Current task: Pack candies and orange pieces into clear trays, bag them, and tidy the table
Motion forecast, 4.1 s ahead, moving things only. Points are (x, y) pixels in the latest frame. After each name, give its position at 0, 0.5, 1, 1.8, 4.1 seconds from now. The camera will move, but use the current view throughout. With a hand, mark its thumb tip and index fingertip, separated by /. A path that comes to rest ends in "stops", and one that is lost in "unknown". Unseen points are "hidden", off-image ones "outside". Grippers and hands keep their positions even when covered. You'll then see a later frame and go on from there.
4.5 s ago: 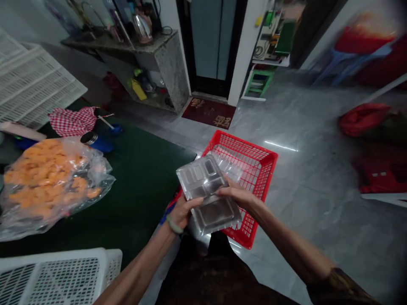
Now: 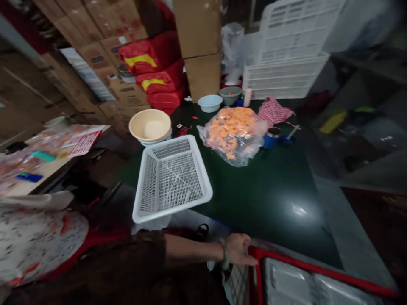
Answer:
white plastic basket: (172, 178) (172, 179) (191, 180) (294, 237) hidden
left hand: (252, 260)/(250, 241) (145, 192)/(142, 193) (156, 198)/(161, 197) (219, 275)/(226, 238) outside

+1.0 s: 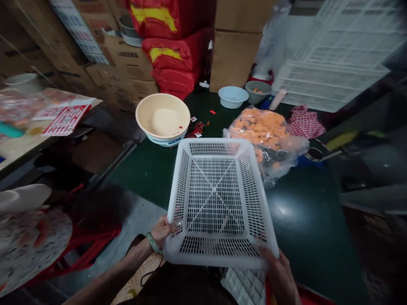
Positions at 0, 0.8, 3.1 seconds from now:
white plastic basket: (218, 200) outside hidden
left hand: (179, 228)/(182, 222) outside outside

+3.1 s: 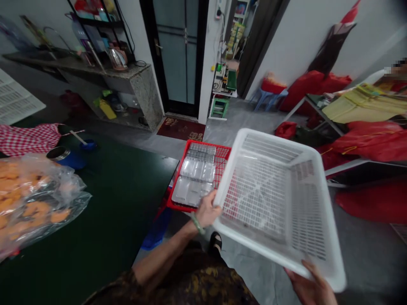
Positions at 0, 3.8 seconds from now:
right hand: (300, 258)/(303, 245) outside

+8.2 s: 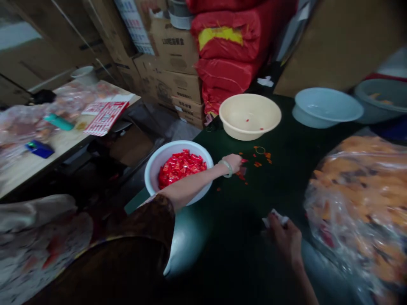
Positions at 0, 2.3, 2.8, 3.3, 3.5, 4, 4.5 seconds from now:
blue basin of red candies: (179, 171) (172, 181) (171, 177) (199, 156) (209, 148) stops
white candy packets: (275, 219) (207, 145) stops
small orange scraps: (264, 158) (264, 158) (235, 180) (242, 190) (229, 199) (236, 216) (242, 218)
left hand: (235, 167)/(235, 167) (157, 192)/(151, 200) (160, 191)/(153, 191) unknown
right hand: (265, 212)/(268, 220) (245, 162)/(245, 163) (231, 172)/(230, 174) (218, 185)/(219, 184) (243, 174)/(246, 166) (241, 209)/(238, 209) (243, 212)/(239, 209)

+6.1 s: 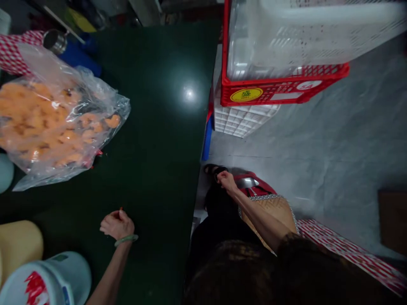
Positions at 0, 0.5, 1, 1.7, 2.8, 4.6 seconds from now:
small orange scraps: hidden hidden (120, 219) hidden (134, 278) (219, 248)
left hand: (120, 212)/(117, 211) (122, 203)/(123, 207) (106, 229)/(92, 231) (129, 249)/(124, 242) (117, 282)/(117, 290) (211, 246)/(216, 248)

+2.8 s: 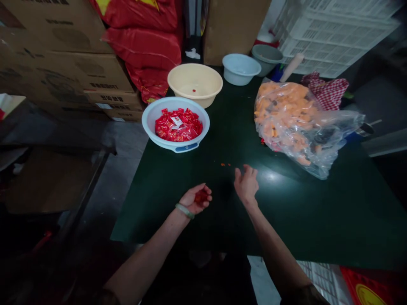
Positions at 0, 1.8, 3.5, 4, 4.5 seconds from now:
small orange scraps: (202, 197) (206, 275) hidden hidden hidden
few red wrapped candies: (265, 142) (265, 142) (265, 142) (249, 150) (230, 159)
left hand: (206, 186)/(206, 191) (210, 265)/(212, 274) (266, 147)/(260, 142) (266, 151)/(264, 149) (245, 146)/(236, 152)
right hand: (233, 171)/(237, 168) (227, 294)/(222, 282) (397, 50)/(372, 62) (277, 166)/(271, 163) (254, 147)/(250, 153)

